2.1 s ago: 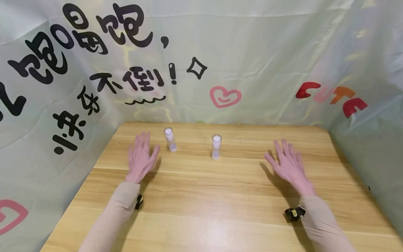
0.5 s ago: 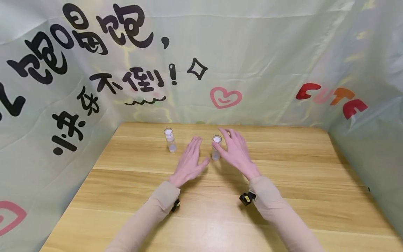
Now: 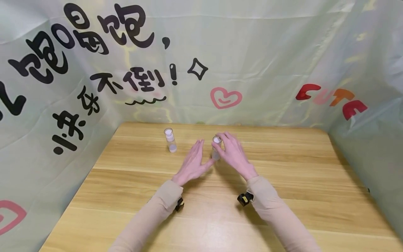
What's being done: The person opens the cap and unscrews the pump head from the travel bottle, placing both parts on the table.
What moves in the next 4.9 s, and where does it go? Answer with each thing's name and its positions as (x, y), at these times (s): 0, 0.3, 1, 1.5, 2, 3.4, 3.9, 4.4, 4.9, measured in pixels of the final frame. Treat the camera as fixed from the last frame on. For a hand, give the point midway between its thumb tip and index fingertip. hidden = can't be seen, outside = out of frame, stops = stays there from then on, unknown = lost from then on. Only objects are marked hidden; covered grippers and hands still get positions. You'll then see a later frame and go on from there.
clear travel bottle body: (216, 155) (212, 156) (211, 158) (216, 162) (214, 165) stops
transparent bottle cap: (217, 141) (218, 142) (220, 148) (225, 152) (226, 156) (245, 152) (257, 158) (258, 162) (258, 163)
white pump head: (217, 143) (217, 144) (218, 150) (223, 154) (222, 158) (221, 157) stops
left hand: (212, 150) (215, 152) (222, 160) (226, 165) (225, 169) (224, 166) stops
right hand: (217, 140) (218, 142) (221, 147) (222, 154) (223, 158) (247, 152) (259, 156) (259, 161) (259, 162)

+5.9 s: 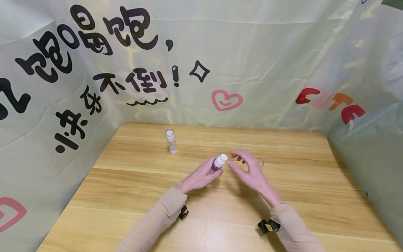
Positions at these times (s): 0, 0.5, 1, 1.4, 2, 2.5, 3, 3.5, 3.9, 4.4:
left hand: (226, 169) (224, 175) (226, 175) (226, 175) (223, 177) stops
right hand: (234, 160) (222, 165) (221, 167) (220, 170) (221, 169) (220, 168) (220, 169) stops

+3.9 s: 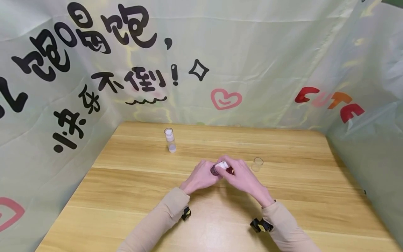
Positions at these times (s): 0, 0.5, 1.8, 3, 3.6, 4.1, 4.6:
white pump head: (222, 166) (222, 166) (224, 166) (237, 159) (240, 161) stops
right hand: (220, 169) (220, 170) (222, 170) (237, 160) (242, 158) (244, 161) (244, 168)

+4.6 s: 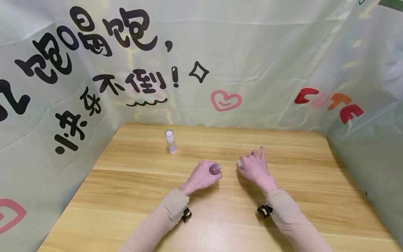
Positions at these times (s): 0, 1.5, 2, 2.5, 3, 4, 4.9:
clear travel bottle body: (215, 169) (211, 162) (214, 158) (215, 158) (216, 160) stops
white pump head: (240, 164) (238, 167) (231, 169) stops
left hand: (222, 176) (223, 164) (223, 158) (223, 157) (223, 160) (213, 158) (170, 141)
right hand: (244, 169) (243, 155) (252, 151) (254, 150) (255, 152) (256, 152) (259, 153)

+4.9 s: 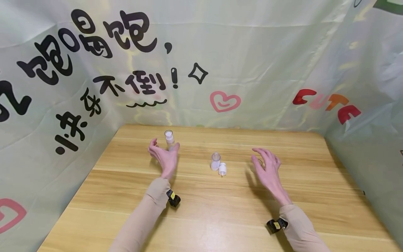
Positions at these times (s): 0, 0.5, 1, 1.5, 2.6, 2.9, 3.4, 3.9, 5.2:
clear travel bottle body: (171, 146) (171, 146) (170, 146) (173, 148) (197, 163) (208, 172) (210, 174) hidden (198, 170)
transparent bottle cap: (169, 135) (169, 135) (168, 135) (171, 136) (205, 154) (219, 168) (222, 171) (239, 164) (258, 174)
white pump head: (169, 138) (169, 138) (169, 137) (172, 138) (203, 157) (215, 169) (218, 171) hidden (206, 166)
left hand: (170, 141) (171, 142) (176, 142) (180, 143) (208, 164) (216, 176) (218, 178) unknown
right hand: (257, 153) (257, 154) (258, 155) (258, 155) (239, 155) (223, 164) (221, 172) (242, 163) (259, 176)

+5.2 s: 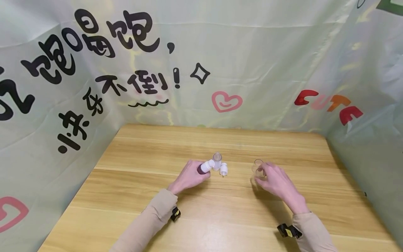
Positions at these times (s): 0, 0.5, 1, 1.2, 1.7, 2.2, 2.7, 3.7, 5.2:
clear travel bottle body: (200, 170) (201, 170) (201, 170) (201, 170) (203, 170) (213, 174) (217, 175) stops
white pump head: (208, 166) (209, 166) (209, 166) (209, 166) (210, 166) (220, 170) (225, 171) stops
left hand: (211, 176) (211, 177) (212, 177) (212, 176) (214, 176) (226, 178) (226, 182) stops
right hand: (261, 177) (262, 181) (263, 184) (263, 184) (254, 172) (228, 170) (224, 174) stops

